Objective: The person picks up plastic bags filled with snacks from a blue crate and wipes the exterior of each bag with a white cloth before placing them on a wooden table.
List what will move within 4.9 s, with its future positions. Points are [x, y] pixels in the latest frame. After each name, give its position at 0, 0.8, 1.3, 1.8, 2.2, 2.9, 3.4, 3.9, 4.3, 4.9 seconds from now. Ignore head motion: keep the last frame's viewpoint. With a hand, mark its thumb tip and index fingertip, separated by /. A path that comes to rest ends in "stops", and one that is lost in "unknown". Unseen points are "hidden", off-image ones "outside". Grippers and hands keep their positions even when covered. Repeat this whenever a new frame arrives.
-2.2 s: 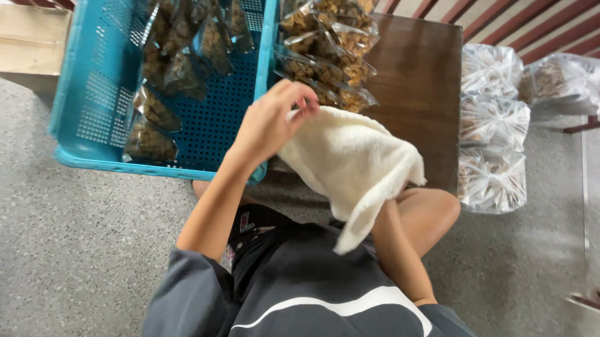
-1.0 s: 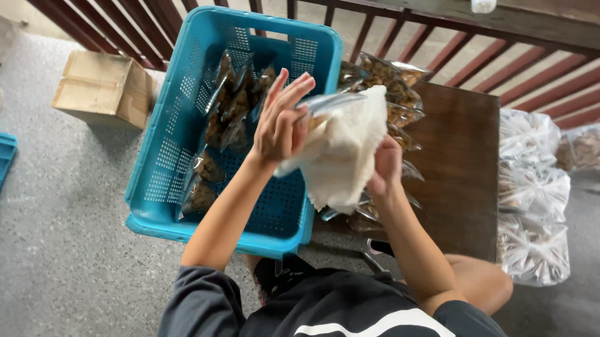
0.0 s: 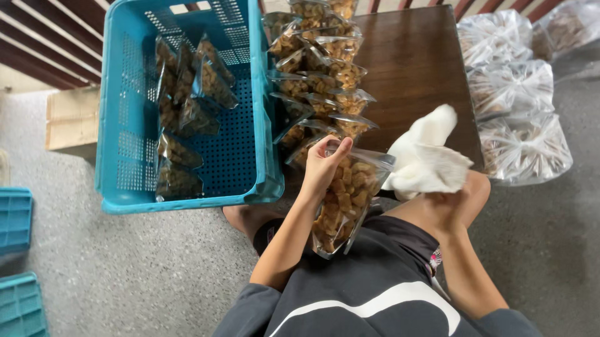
white cloth: [427, 159] [400, 179] [377, 167] [374, 158] [376, 188] [365, 174] [379, 138] [380, 175] [374, 149] [361, 143]
clear bag of snacks: [345, 198] [364, 215] [355, 207] [345, 198] [349, 211] [344, 202] [340, 189] [356, 176] [355, 180] [334, 159]
left hand: [351, 141]/[348, 151] [382, 160]/[387, 158] [352, 155]/[360, 155] [334, 147]/[338, 150] [339, 164]/[344, 156] [330, 156]/[336, 151] [315, 134]/[321, 140] [327, 117]/[316, 109] [349, 171]/[348, 137] [335, 199]/[341, 155]
right hand: [433, 170]/[440, 159] [394, 180]/[387, 164] [390, 179]/[384, 159] [397, 166]/[386, 154] [371, 176]/[352, 138] [371, 165]/[378, 155] [368, 162]/[365, 156] [373, 179]/[348, 169] [366, 174]/[363, 161] [348, 179]/[348, 159]

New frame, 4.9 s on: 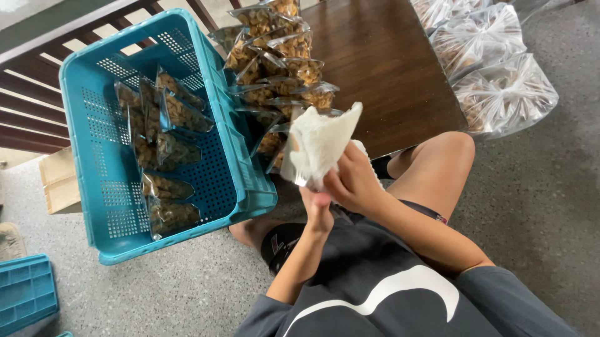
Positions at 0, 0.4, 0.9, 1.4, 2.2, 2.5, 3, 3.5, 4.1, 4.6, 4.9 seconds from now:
white cloth: [323, 140] [331, 164] [345, 165] [321, 129] [327, 156] [339, 190] [404, 157] [400, 153] [381, 32] [345, 40] [336, 40]
clear bag of snacks: [298, 164] [259, 145] [298, 125] [296, 129] [295, 131] [292, 138] [331, 147] [355, 130] [337, 7] [318, 21] [306, 11]
left hand: [311, 202]/[315, 155] [240, 168]/[270, 139] [275, 132]/[274, 124] [286, 165]/[311, 138] [285, 165]/[307, 140] [262, 157]/[285, 131] [289, 146]/[309, 132] [342, 115]/[348, 122] [320, 1]/outside [309, 21]/[310, 17] [339, 11]/[328, 2]
right hand: [320, 179]/[315, 159] [322, 197]/[321, 173] [344, 178]/[347, 161] [312, 139]/[314, 98] [314, 170]/[329, 109] [329, 203]/[338, 148] [433, 107]/[393, 103] [380, 97]/[374, 107] outside [325, 15]/outside outside

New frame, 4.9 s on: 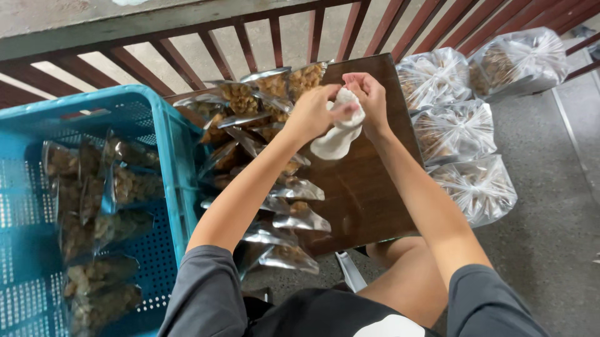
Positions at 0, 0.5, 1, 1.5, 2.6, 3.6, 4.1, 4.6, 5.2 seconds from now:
white cloth: [339, 128] [369, 254] outside outside [362, 304] [327, 318] [299, 320] outside outside
clear bag of snacks: [136, 185] [136, 185] [136, 185] [136, 185] [88, 304] outside outside outside outside
left hand: [349, 105]/[337, 90] [310, 247]/[337, 233] outside [200, 226]/[201, 212] [14, 281]/[14, 285] [284, 324]/[283, 312] outside/[289, 323] outside outside
right hand: [348, 78]/[345, 77] [408, 235]/[427, 224] [370, 319]/[369, 300] outside [339, 308]/[331, 292] [328, 312]/[320, 302] outside/[313, 329] outside outside

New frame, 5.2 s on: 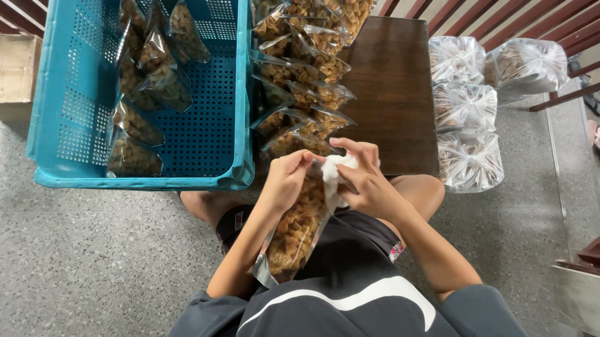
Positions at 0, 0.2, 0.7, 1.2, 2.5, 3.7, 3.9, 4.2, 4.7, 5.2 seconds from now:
white cloth: [335, 175] [327, 171] [350, 178] [325, 173] [342, 191] [343, 147] [323, 172] [343, 134] [338, 185] [332, 169]
clear bag of snacks: [295, 227] [298, 227] [299, 223] [304, 233] [310, 188] [313, 153] [297, 128] [310, 139] [275, 132] [307, 119]
left hand: [309, 154]/[322, 159] [311, 156]/[321, 157] [301, 160]/[304, 160] [313, 173]/[317, 167] [287, 128]/[290, 121] [328, 194]/[311, 137] [312, 159]/[290, 123] [323, 188]/[312, 133] [247, 148]/[260, 131] [274, 130]/[288, 111]
right hand: [343, 193]/[333, 173] [332, 192]/[322, 170] [359, 188]/[353, 174] [327, 179]/[323, 168] [336, 179]/[314, 174] [309, 160]/[316, 125] [306, 180]/[308, 154] [314, 169]/[325, 138] [309, 200]/[324, 153] [322, 211]/[318, 191]

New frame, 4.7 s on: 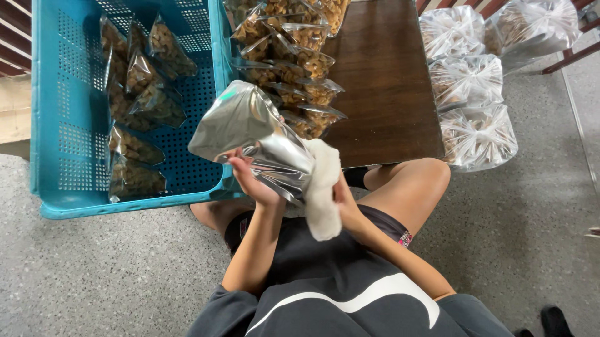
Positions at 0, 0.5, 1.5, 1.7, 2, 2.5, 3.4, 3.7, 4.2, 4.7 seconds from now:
white cloth: [323, 187] [321, 169] [312, 175] [319, 165] [333, 184] [416, 170] [387, 58] [354, 55] [349, 46] [226, 75]
clear bag of snacks: [255, 140] [287, 123] [284, 127] [296, 130] [288, 132] [351, 164] [360, 32] [339, 29] [335, 21] [335, 21]
left hand: [230, 161]/[243, 140] [252, 140]/[268, 116] [278, 157]/[276, 142] [306, 162]/[292, 138] [267, 154]/[264, 132] [318, 151]/[339, 138] [352, 26]/[353, 14] [323, 29]/[327, 24] [346, 25]/[337, 18] [210, 82]/[212, 54]
right hand: [295, 206]/[306, 155] [316, 212]/[310, 193] [307, 192]/[316, 160] [308, 192]/[326, 150] [329, 214]/[337, 181] [439, 147]/[420, 141] [391, 19]/[380, 8] [357, 28]/[348, 14] [361, 11]/[362, 18] [245, 105]/[244, 84]

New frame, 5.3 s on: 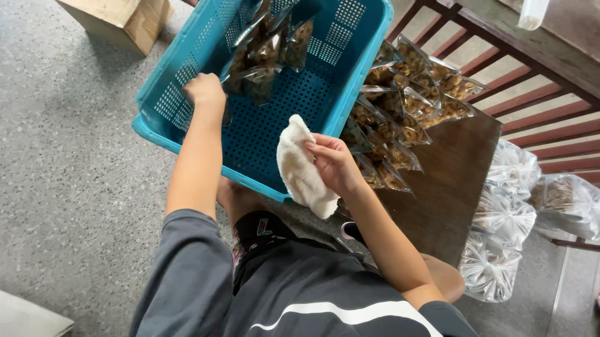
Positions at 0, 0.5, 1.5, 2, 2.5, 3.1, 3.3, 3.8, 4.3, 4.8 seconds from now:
white cloth: [304, 168] [329, 174] [423, 245] [453, 217] [418, 209] [418, 227] [417, 229] [422, 225] [411, 223] [426, 223]
clear bag of snacks: [223, 105] [263, 92] [375, 252] [379, 253] [381, 263] [375, 263] [377, 265] [377, 261] [386, 269] [371, 250]
left hand: [223, 95]/[211, 86] [248, 87]/[246, 84] [422, 208]/[408, 210] [407, 209]/[407, 203] [405, 210]/[412, 206] [398, 207]/[404, 211] [401, 216]/[409, 215] [400, 211]/[406, 212] [394, 233]/[416, 225] [381, 205]/[389, 201]
right hand: [311, 144]/[300, 138] [370, 154]/[354, 151] [430, 229]/[426, 224] [427, 239]/[430, 237] [415, 222]/[421, 214] [437, 241]/[431, 223] [432, 244]/[429, 230] [437, 243]/[438, 236] [413, 244]/[414, 223] [421, 234]/[416, 226]

